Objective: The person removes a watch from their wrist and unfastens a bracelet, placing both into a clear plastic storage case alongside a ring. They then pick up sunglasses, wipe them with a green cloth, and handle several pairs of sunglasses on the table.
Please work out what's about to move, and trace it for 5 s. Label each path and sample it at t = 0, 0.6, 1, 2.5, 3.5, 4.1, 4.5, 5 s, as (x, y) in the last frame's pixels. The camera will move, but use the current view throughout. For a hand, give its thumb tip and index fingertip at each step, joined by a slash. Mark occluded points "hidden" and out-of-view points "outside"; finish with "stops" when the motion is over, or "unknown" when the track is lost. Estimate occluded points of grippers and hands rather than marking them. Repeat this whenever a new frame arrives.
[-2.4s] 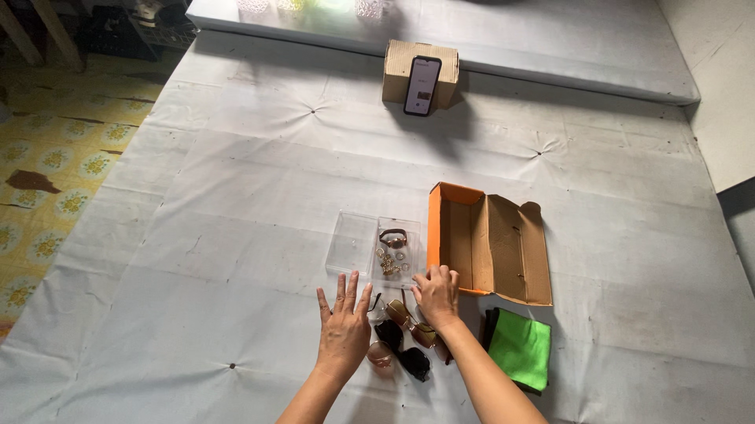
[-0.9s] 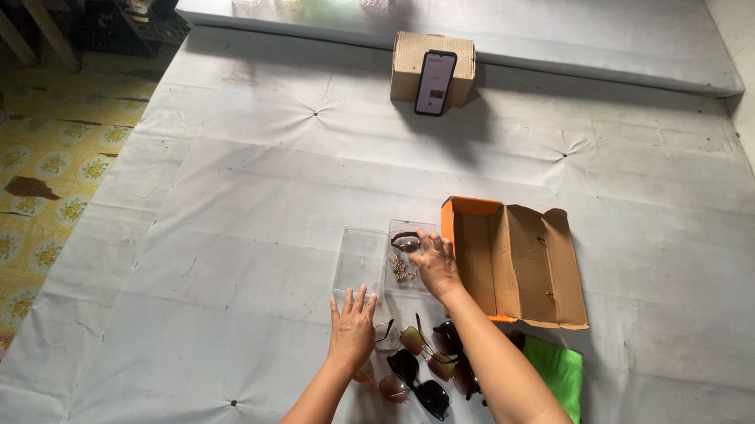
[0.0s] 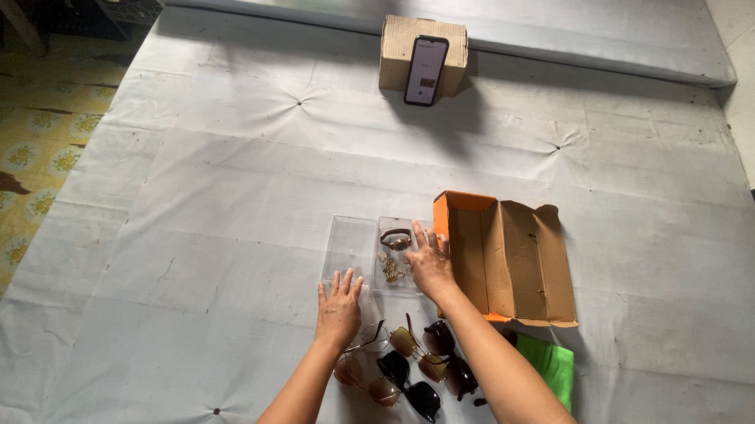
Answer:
green cloth with black trim: (546, 367) (546, 367) (546, 367) (532, 377) (523, 390) (492, 397) (502, 396) (511, 395)
black sunglasses: (408, 386) (408, 386) (408, 386) (408, 386) (408, 386) (413, 388) (419, 380) (423, 361)
left hand: (352, 301)/(360, 272) (361, 305)/(367, 277) (355, 329)/(364, 292) outside/(441, 416) (398, 422)/(404, 393) (416, 415)/(419, 410) (420, 401)/(421, 398) (434, 383)/(435, 374)
right hand: (414, 269)/(413, 267) (414, 260)/(407, 260) (428, 288)/(429, 264) (580, 410)/(598, 394) (562, 415)/(562, 384) (508, 411)/(505, 393) (525, 408)/(519, 390) (545, 416)/(535, 395)

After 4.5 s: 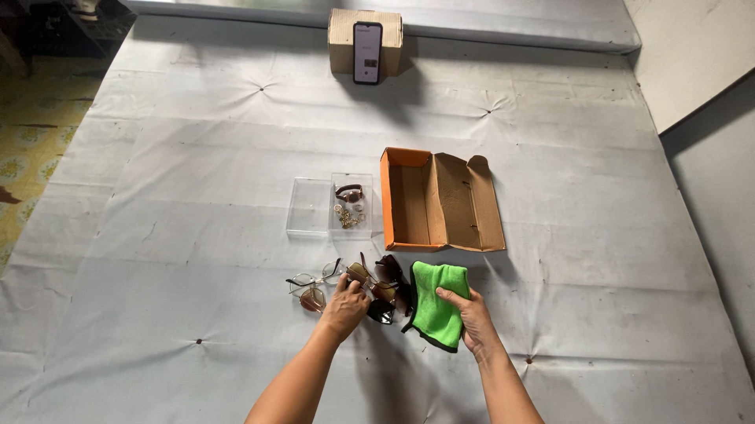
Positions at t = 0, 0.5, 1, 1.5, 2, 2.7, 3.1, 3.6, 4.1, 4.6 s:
green cloth with black trim: (438, 304) (445, 302) (424, 310) (387, 331) (390, 339) (394, 325) (398, 314) (398, 311) (374, 324) (385, 323)
black sunglasses: (374, 306) (373, 285) (372, 299) (365, 326) (363, 331) (365, 327) (369, 319) (352, 285) (352, 270) (361, 278)
left hand: (363, 303)/(365, 302) (367, 279)/(370, 275) (359, 302)/(368, 286) (366, 310)/(374, 303) (359, 318)/(371, 310) (361, 318)/(374, 310) (354, 315)/(370, 304) (326, 295)/(333, 275) (336, 295)/(340, 274) (345, 298)/(347, 281)
right hand: (440, 292)/(439, 283) (452, 292)/(449, 283) (423, 307)/(424, 290) (385, 311)/(388, 310) (381, 325)/(394, 298) (393, 300)/(398, 292) (408, 290)/(415, 282) (396, 305)/(411, 271) (356, 334)/(367, 284) (367, 313)/(372, 290)

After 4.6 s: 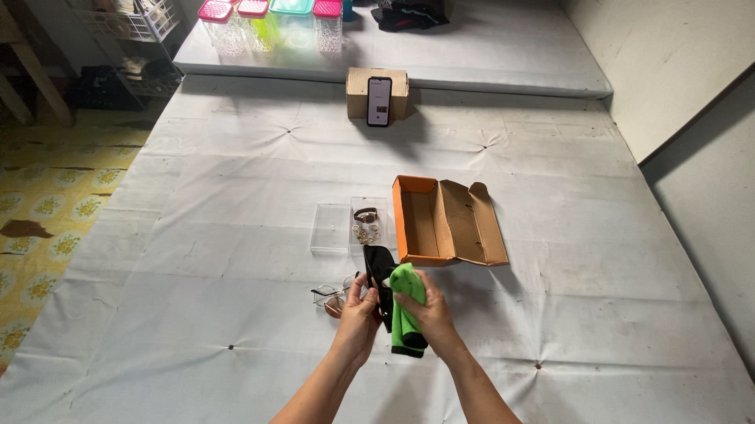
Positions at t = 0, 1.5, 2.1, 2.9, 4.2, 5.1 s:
green cloth with black trim: (407, 309) (419, 304) (427, 305) (409, 319) (411, 310) (422, 293)
black sunglasses: (381, 283) (399, 302) (401, 307) (375, 292) (396, 285) (371, 295)
left hand: (373, 287)/(374, 275) (390, 302)/(398, 299) (388, 302)/(400, 300) (373, 290)/(384, 298) (391, 299)/(394, 271) (363, 283)/(372, 292)
right hand: (394, 293)/(397, 277) (426, 273)/(418, 279) (431, 272)/(426, 282) (401, 312)/(400, 298) (407, 286)/(409, 278) (423, 274)/(429, 254)

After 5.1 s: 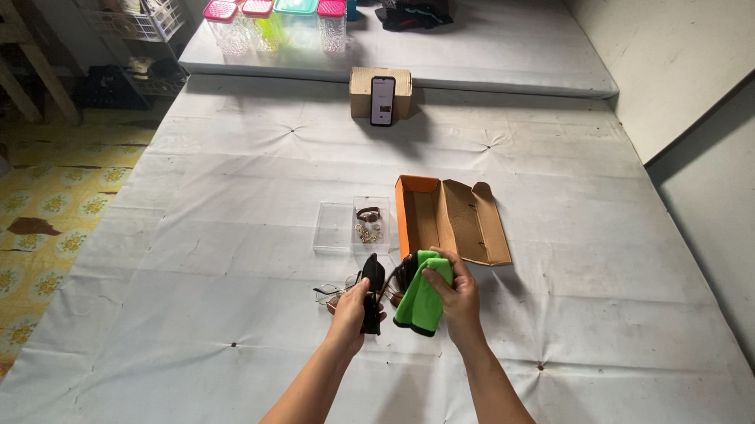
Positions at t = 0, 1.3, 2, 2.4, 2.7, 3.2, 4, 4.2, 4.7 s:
green cloth with black trim: (423, 292) (392, 309) (433, 315) (437, 340) (450, 302) (390, 342) (426, 312) (415, 313) (420, 306)
black sunglasses: (373, 294) (377, 289) (405, 324) (397, 314) (374, 299) (393, 287) (387, 309) (394, 321) (399, 314)
left hand: (365, 282)/(374, 291) (369, 272)/(379, 283) (399, 305)/(410, 319) (389, 300)/(399, 309) (368, 305)/(365, 287) (388, 306)/(386, 281) (381, 317)/(383, 305) (389, 326)/(394, 315) (390, 324)/(397, 311)
right hand: (424, 273)/(431, 254) (380, 299)/(377, 284) (420, 300)/(418, 286) (422, 325)/(418, 308) (457, 277)/(459, 261) (386, 308)/(386, 300) (424, 295)/(432, 283) (412, 306)/(412, 287) (421, 295)/(421, 278)

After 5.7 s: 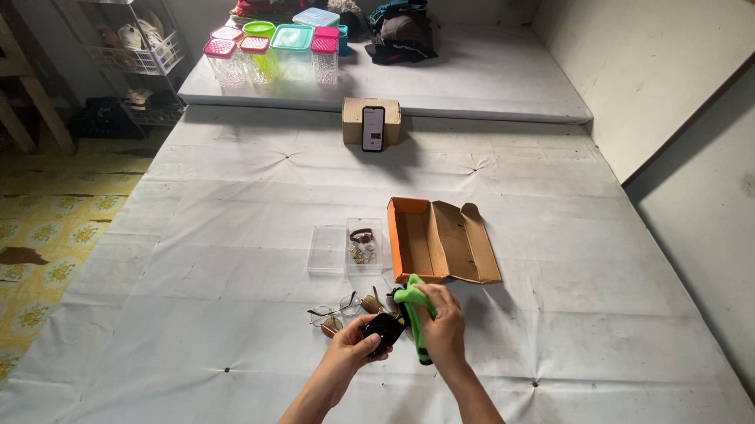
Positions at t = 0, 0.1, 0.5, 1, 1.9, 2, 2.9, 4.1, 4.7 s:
green cloth with black trim: (415, 313) (401, 319) (404, 320) (390, 331) (386, 325) (400, 320) (417, 316) (393, 327) (412, 319)
left hand: (378, 334)/(384, 322) (374, 330)/(379, 315) (369, 326)/(379, 316) (367, 319)/(378, 313) (373, 322)/(387, 314) (371, 324)/(385, 317) (364, 323)/(379, 318) (364, 322)/(379, 316) (357, 323)/(374, 320)
right hand: (415, 301)/(416, 286) (397, 316)/(395, 299) (402, 314)/(400, 297) (397, 330)/(388, 309) (394, 331)/(386, 311) (403, 316)/(399, 295) (420, 307)/(418, 287) (396, 323)/(390, 304) (415, 313)/(414, 293)

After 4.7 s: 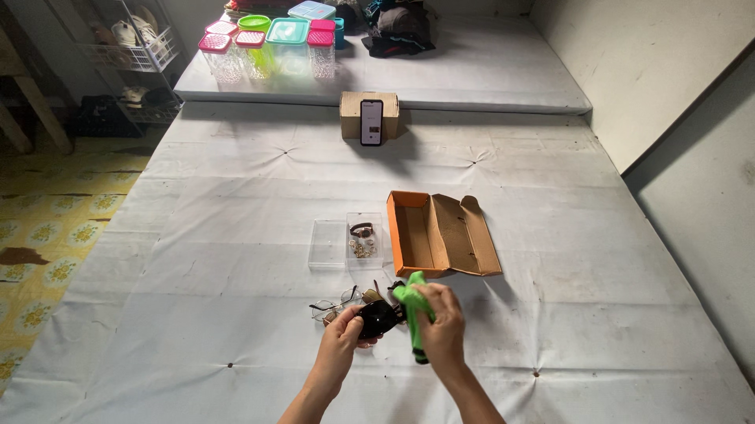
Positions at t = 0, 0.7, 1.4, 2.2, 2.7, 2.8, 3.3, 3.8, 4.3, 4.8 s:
green cloth with black trim: (414, 311) (417, 309) (407, 317) (413, 311) (404, 319) (402, 320) (424, 319) (435, 321) (423, 327) (439, 328)
black sunglasses: (387, 314) (387, 314) (384, 316) (386, 311) (382, 318) (381, 319) (397, 319) (398, 321) (389, 326) (408, 323)
left hand: (359, 316)/(375, 313) (358, 317)/(375, 314) (362, 315)/(377, 314) (360, 313)/(375, 309) (360, 316)/(375, 312) (362, 316)/(377, 313) (371, 318)/(387, 315) (365, 320)/(383, 319) (361, 322)/(377, 321) (380, 322)/(396, 317)
right hand: (416, 305)/(415, 285) (415, 299)/(415, 284) (405, 313)/(403, 296) (411, 305)/(410, 286) (406, 318)/(404, 298) (405, 319)/(402, 298) (426, 313)/(425, 293) (433, 310)/(435, 292) (424, 320)/(428, 300) (442, 323)/(444, 302)

